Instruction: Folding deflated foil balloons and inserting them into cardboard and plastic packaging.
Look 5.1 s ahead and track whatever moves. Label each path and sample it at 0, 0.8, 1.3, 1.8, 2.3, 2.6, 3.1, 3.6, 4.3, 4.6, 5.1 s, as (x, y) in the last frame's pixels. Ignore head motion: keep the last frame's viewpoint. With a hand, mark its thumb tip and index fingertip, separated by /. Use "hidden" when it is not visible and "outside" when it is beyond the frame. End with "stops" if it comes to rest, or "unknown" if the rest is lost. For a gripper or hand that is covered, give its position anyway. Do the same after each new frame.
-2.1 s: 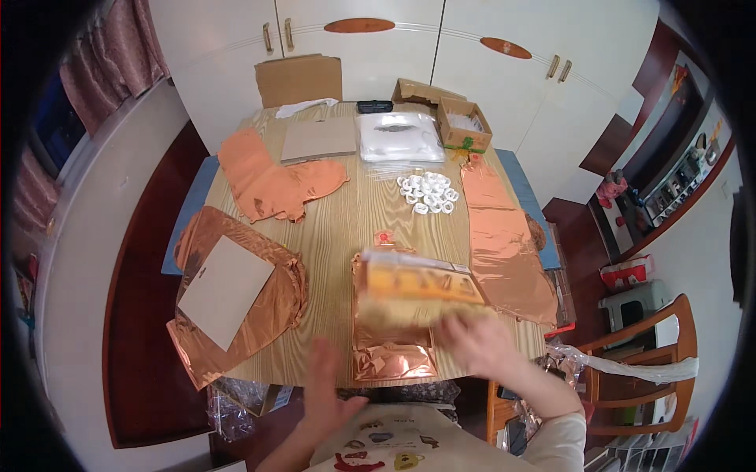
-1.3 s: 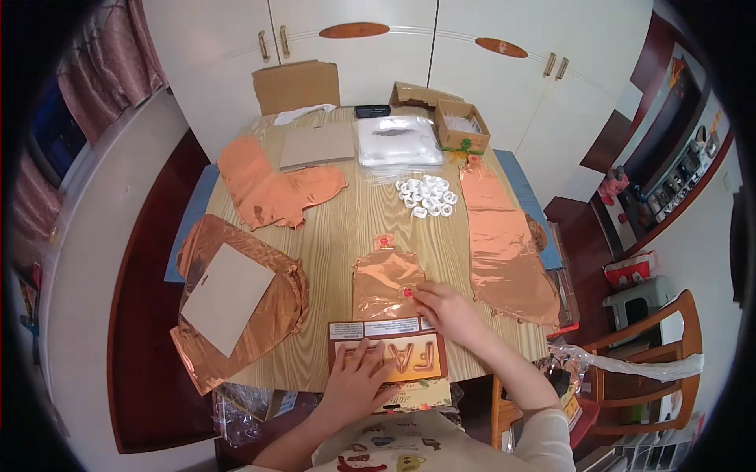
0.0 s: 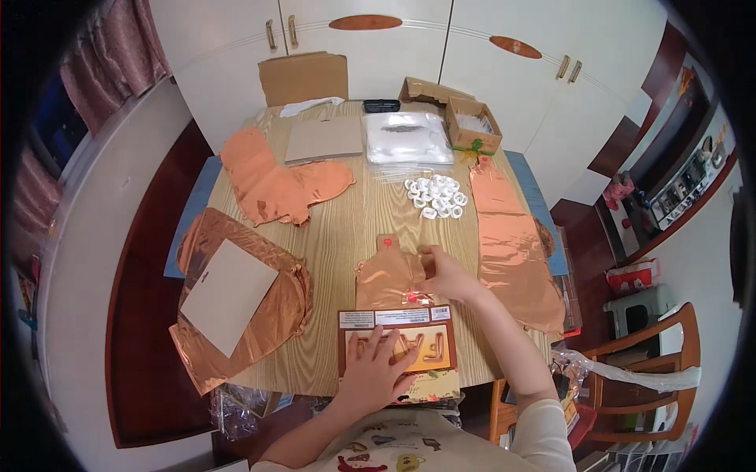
rose gold foil balloon: (392, 287) (392, 289) (389, 299) (387, 345) (395, 345) (395, 346) (394, 346) (400, 342) stops
left hand: (410, 380)/(415, 352) (414, 382)/(414, 353) (414, 380)/(415, 350) (408, 394)/(402, 367) (366, 353)/(380, 325) (365, 362)/(380, 332) (362, 362)/(375, 338) (395, 346)/(397, 315) (370, 349)/(368, 314) (373, 337)/(372, 298) (402, 339)/(420, 311)
right hand: (412, 285)/(420, 249) (410, 301)/(411, 285) (416, 309)/(416, 302) (426, 342)/(422, 335) (425, 343)/(419, 335) (425, 345)/(420, 339) (428, 354)/(420, 344) (415, 346)/(416, 326) (408, 360)/(427, 311) (408, 363)/(427, 310) (403, 377)/(407, 340)

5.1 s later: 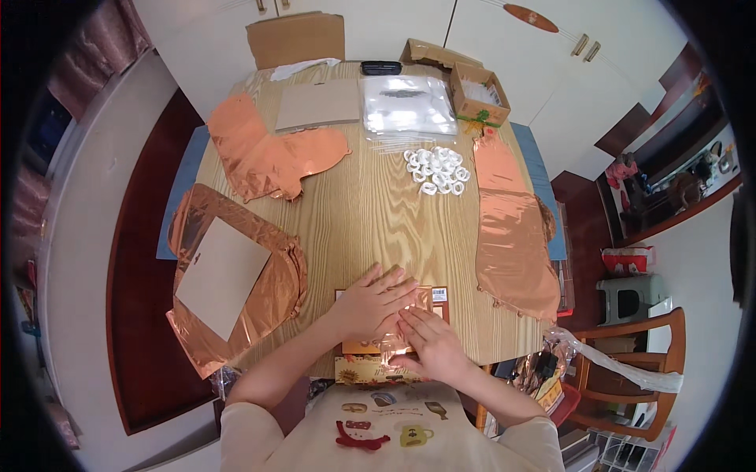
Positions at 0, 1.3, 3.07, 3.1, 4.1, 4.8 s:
left hand: (397, 318)/(415, 290) (398, 313)/(413, 289) (395, 329)/(411, 313) (394, 329)/(411, 312) (398, 315)/(389, 273) (395, 305)/(406, 275)
right hand: (397, 357)/(402, 321) (401, 339)/(401, 333) (418, 306)/(407, 279) (418, 306)/(409, 278) (403, 326)/(410, 280) (402, 322)/(409, 281)

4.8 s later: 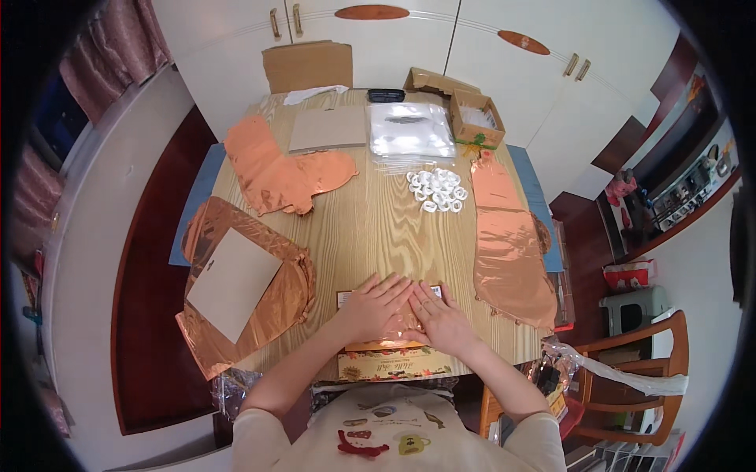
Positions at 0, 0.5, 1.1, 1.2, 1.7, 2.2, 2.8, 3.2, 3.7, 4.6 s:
orange FALL packaging card: (393, 335) (393, 334) (522, 276) (510, 259) (477, 268) stops
rose gold foil balloon: (398, 317) (399, 314) (393, 326) (395, 325) (390, 328) (390, 328) (390, 327) (392, 327) (393, 325) (392, 299)
left hand: (398, 315)/(408, 287) (396, 318)/(408, 292) (391, 323)/(406, 299) (393, 322)/(408, 298) (391, 328)/(404, 302) (375, 320)/(380, 292) (392, 383)/(394, 354) (387, 384)/(390, 358) (390, 384)/(390, 357) (393, 381)/(392, 350)
right hand: (405, 332)/(412, 293) (397, 383)/(393, 371) (544, 321)/(546, 313) (511, 310)/(511, 301) (405, 324)/(411, 293) (399, 323)/(407, 291) (394, 334)/(404, 293) (404, 338)/(392, 301) (411, 299)/(399, 286) (472, 308)/(469, 263)

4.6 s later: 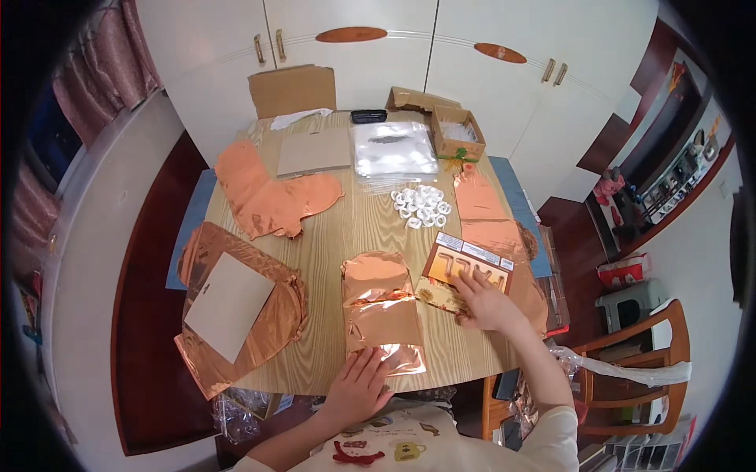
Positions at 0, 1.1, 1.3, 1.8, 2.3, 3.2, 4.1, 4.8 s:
orange FALL packaging card: (464, 276) (375, 352) (378, 355) (389, 349) (390, 348) (390, 350) stops
rose gold foil balloon: (383, 314) (378, 290) (378, 287) (380, 282) (381, 283) (385, 334) (385, 342) (381, 341)
left hand: (388, 392)/(386, 362) (375, 375)/(368, 341) (391, 377)/(383, 341) (401, 368)/(399, 335) (403, 367)/(400, 336) (402, 366)/(396, 336) (358, 350)/(371, 332) (355, 364)/(372, 337)
right hand: (463, 318)/(457, 275) (399, 400)/(385, 388) (400, 305)/(408, 280) (401, 296)/(407, 256) (395, 291)/(393, 273) (410, 335)/(401, 323) (411, 346)/(404, 338) (385, 342)/(383, 306)

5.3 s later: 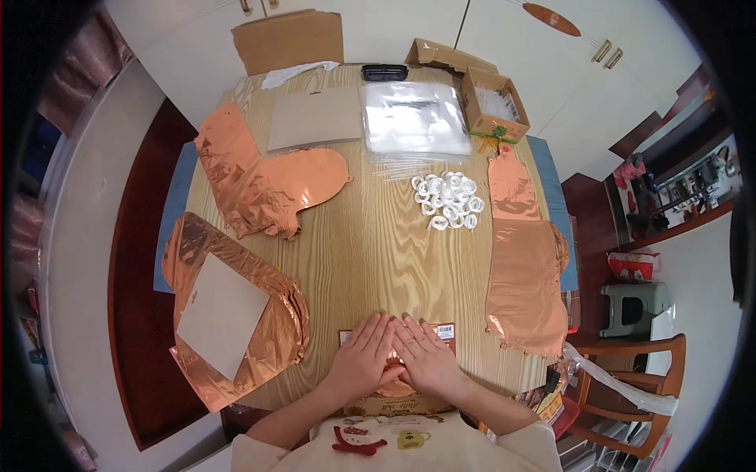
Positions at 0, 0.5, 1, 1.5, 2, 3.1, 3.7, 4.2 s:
orange FALL packaging card: (398, 372) (398, 372) (398, 372) (398, 367) (457, 413) (494, 303) (494, 303) (451, 343)
rose gold foil balloon: (395, 363) (396, 356) (391, 362) (402, 355) (398, 360) (399, 359) (388, 375) (367, 376)
left hand: (401, 368)/(389, 325) (388, 368)/(368, 324) (405, 346)/(413, 312) (411, 372)/(425, 325) (412, 372)/(426, 326) (411, 373)/(410, 311) (395, 407)/(392, 373) (348, 404)/(354, 384)
right hand: (396, 368)/(393, 332) (405, 371)/(423, 328) (406, 367)/(424, 325) (418, 415)/(411, 402) (486, 442)/(482, 437) (406, 351)/(416, 313) (397, 374)/(402, 335) (424, 406)/(437, 363)

